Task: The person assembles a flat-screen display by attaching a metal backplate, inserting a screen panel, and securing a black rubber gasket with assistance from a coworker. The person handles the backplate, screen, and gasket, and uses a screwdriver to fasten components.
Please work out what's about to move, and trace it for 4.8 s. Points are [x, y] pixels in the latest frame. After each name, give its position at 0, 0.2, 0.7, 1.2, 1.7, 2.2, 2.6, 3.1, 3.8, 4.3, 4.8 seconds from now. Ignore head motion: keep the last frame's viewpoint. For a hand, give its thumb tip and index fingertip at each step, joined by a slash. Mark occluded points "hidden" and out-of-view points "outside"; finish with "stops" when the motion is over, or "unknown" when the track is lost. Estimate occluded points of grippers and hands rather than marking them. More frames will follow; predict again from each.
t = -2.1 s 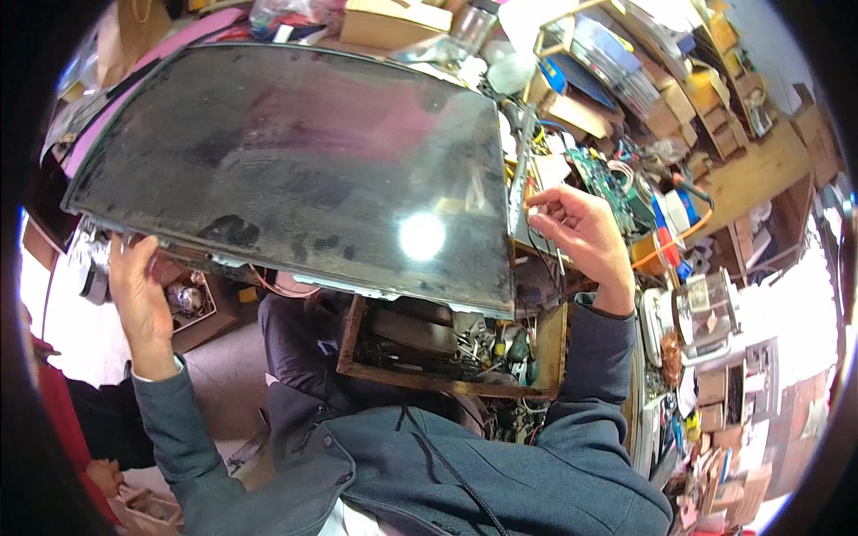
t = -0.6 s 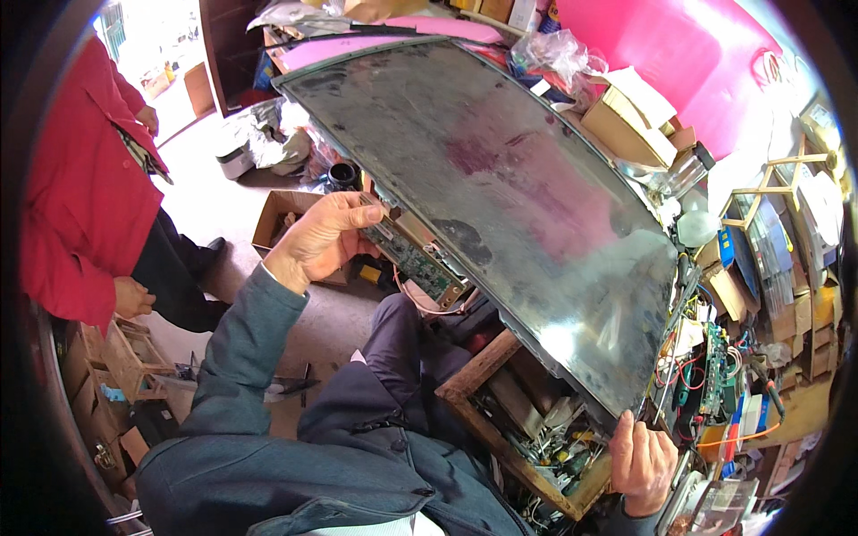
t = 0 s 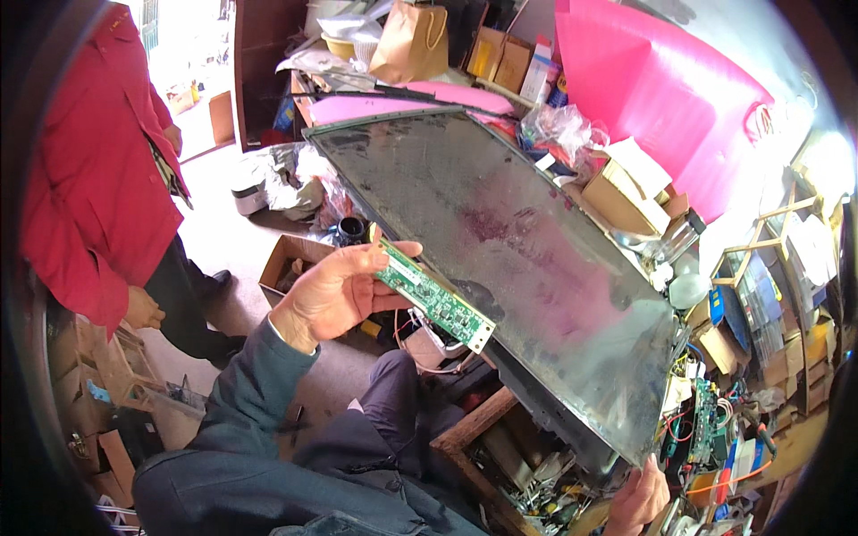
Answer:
large black screen panel: [516, 268] [516, 261] [522, 257] [562, 282] [579, 245] [643, 195] [648, 208] [661, 207] [645, 158] [626, 149] [618, 157]
left hand: [380, 252]/[414, 251] [380, 250]/[411, 247] [385, 246]/[413, 249] [398, 269]/[420, 231] [429, 193]/[462, 171] [539, 53]/[549, 73] [542, 42]/[548, 62] [588, 36]/[592, 49] [451, 470]/[467, 459] [398, 425]/[412, 408] [390, 426]/[401, 410]
right hand: [636, 469]/[651, 458] [664, 466]/[664, 450] [660, 415]/[657, 397] [681, 463]/[684, 427] [699, 448]/[700, 418] [740, 358]/[730, 320] [757, 324]/[734, 293] [735, 286]/[751, 292] [751, 214]/[761, 232] [715, 239]/[721, 248] [686, 254]/[694, 257]

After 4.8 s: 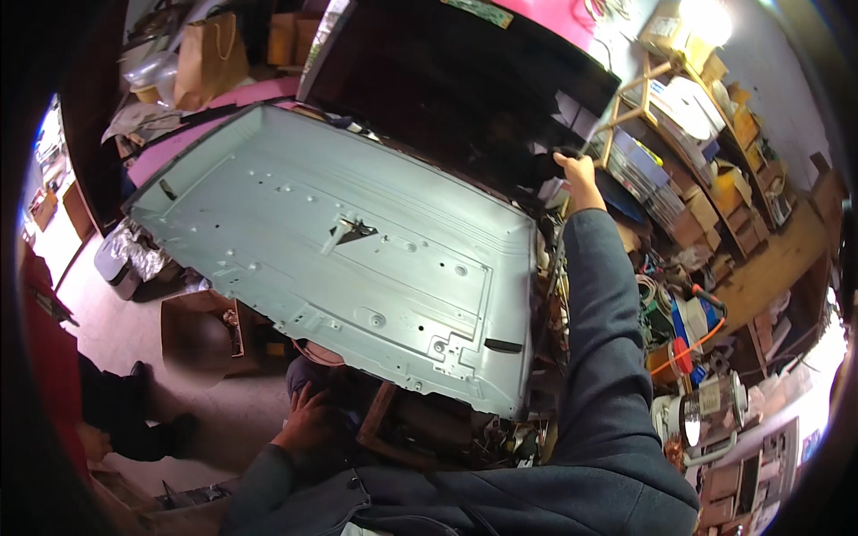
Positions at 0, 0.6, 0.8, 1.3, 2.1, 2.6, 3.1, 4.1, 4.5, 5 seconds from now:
left hand: [338, 430]/[341, 411] [342, 412]/[342, 392] [350, 397]/[350, 384] [348, 393]/[348, 383] [341, 393]/[343, 380] [339, 386]/[341, 379] [317, 373]/[329, 353] [161, 201]/[164, 189] [161, 208]/[165, 197] [172, 207]/[178, 199]
right hand: [563, 158]/[573, 158] [555, 178]/[558, 187] [526, 182]/[529, 198] [486, 182]/[490, 186] [479, 168]/[471, 157] [597, 254]/[606, 267] [555, 224]/[567, 224] [557, 253]/[565, 254] [606, 271]/[613, 281] [569, 281]/[596, 292]

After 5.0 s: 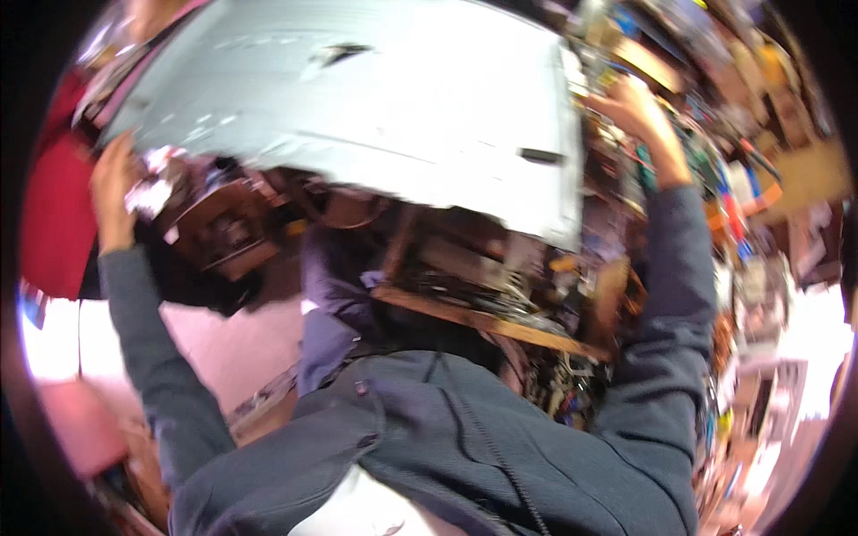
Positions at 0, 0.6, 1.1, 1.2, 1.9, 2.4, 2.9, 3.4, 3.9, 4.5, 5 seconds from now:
left hand: [129, 140]/[134, 131] [135, 143]/[143, 134] [141, 141]/[148, 134] [137, 136]/[140, 129] [133, 90]/[137, 80] [134, 80]/[143, 67] [147, 70]/[154, 57] [211, 203]/[225, 212] [229, 162]/[247, 128] [225, 182]/[241, 145] [246, 160]/[262, 124]
right hand: [583, 96]/[616, 111] [581, 102]/[602, 110] [578, 107]/[598, 112] [578, 109]/[599, 114] [610, 128]/[630, 139] [632, 186]/[638, 203] [633, 208]/[642, 220] [583, 165]/[591, 151] [552, 156]/[559, 119] [564, 169]/[563, 145] [564, 159]/[563, 134]

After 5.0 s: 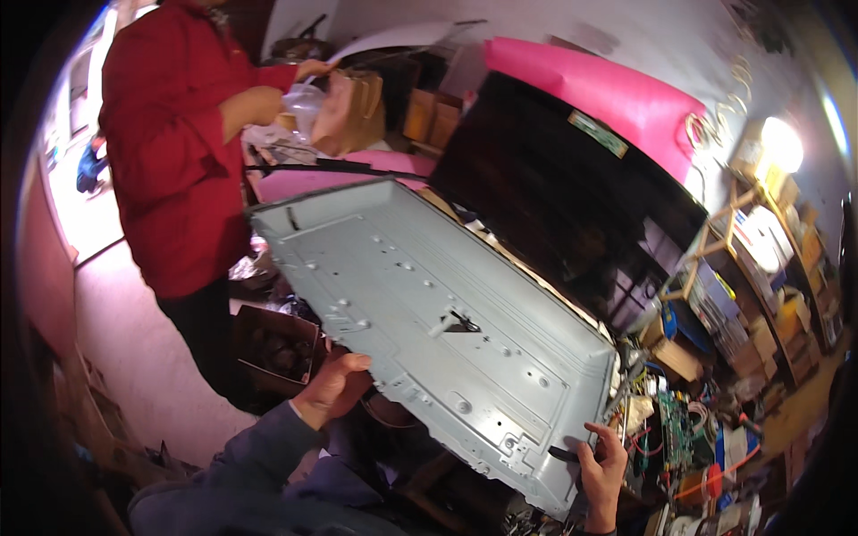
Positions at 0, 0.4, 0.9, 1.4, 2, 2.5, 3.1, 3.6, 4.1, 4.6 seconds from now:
left hand: [365, 361]/[384, 335] [376, 361]/[391, 340] [359, 381]/[373, 358] [320, 375]/[335, 359] [324, 378]/[339, 362] [291, 210]/[298, 192] [265, 186]/[271, 178] [262, 190]/[273, 176] [263, 189]/[279, 175] [266, 191]/[276, 185]
right hand: [581, 448]/[588, 430] [585, 438]/[596, 421] [623, 432]/[628, 428] [606, 415]/[615, 427] [608, 415]/[620, 422] [607, 419]/[625, 416] [607, 431]/[624, 425] [614, 423]/[628, 422] [646, 450]/[637, 461] [640, 448]/[637, 460]

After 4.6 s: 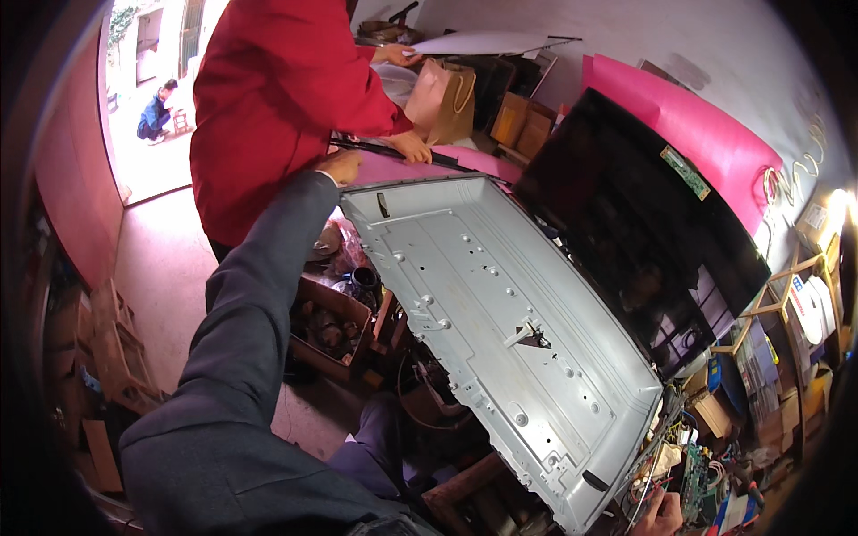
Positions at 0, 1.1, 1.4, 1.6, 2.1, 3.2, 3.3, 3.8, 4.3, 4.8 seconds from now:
long black gasket strip: hidden [474, 112] [474, 112] [474, 112] [543, 297] [539, 298] [533, 298] [509, 352] [445, 309] [476, 368]
long black gasket strip: hidden [474, 109] [474, 109] [474, 109] [541, 304] [505, 317] [505, 313] [515, 291] [515, 294] [525, 299]
left hand: [351, 167]/[361, 164] [365, 170]/[366, 158] [414, 198]/[411, 177] [464, 207]/[475, 211] [499, 269]/[507, 273] [499, 308]/[506, 301] [498, 307]/[506, 297] [512, 325]/[521, 304] [518, 334]/[526, 315] [513, 308]/[520, 294]
right hand: [663, 490]/[656, 502] [657, 479]/[655, 491] [656, 472]/[663, 482] [661, 448]/[675, 440] [616, 365]/[619, 359] [618, 422]/[623, 409] [617, 428]/[617, 412] [580, 463]/[579, 437] [554, 466]/[553, 442] [544, 469]/[538, 446]

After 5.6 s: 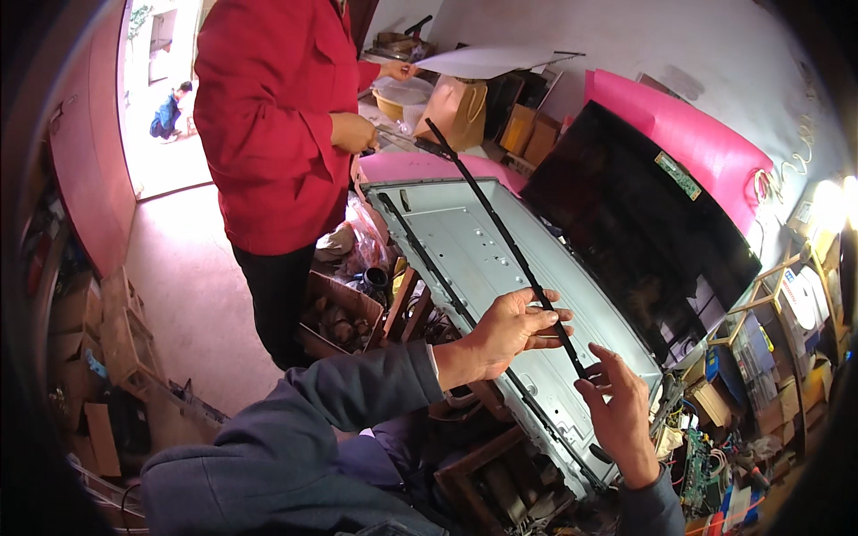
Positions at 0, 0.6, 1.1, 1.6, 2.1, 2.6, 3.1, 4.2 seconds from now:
long black gasket strip: [532, 281] [581, 275] [582, 278] [583, 288] stops
left hand: [551, 313]/[557, 299] [452, 502]/[433, 490] [433, 436]/[433, 426] [432, 422]/[438, 408] stops
right hand: [583, 384]/[593, 351] [613, 335]/[615, 321] [606, 319]/[608, 309] [604, 325]/[608, 312] [603, 325]/[608, 314] [606, 325]/[611, 311] [611, 320]/[612, 309] [609, 318]/[610, 308]

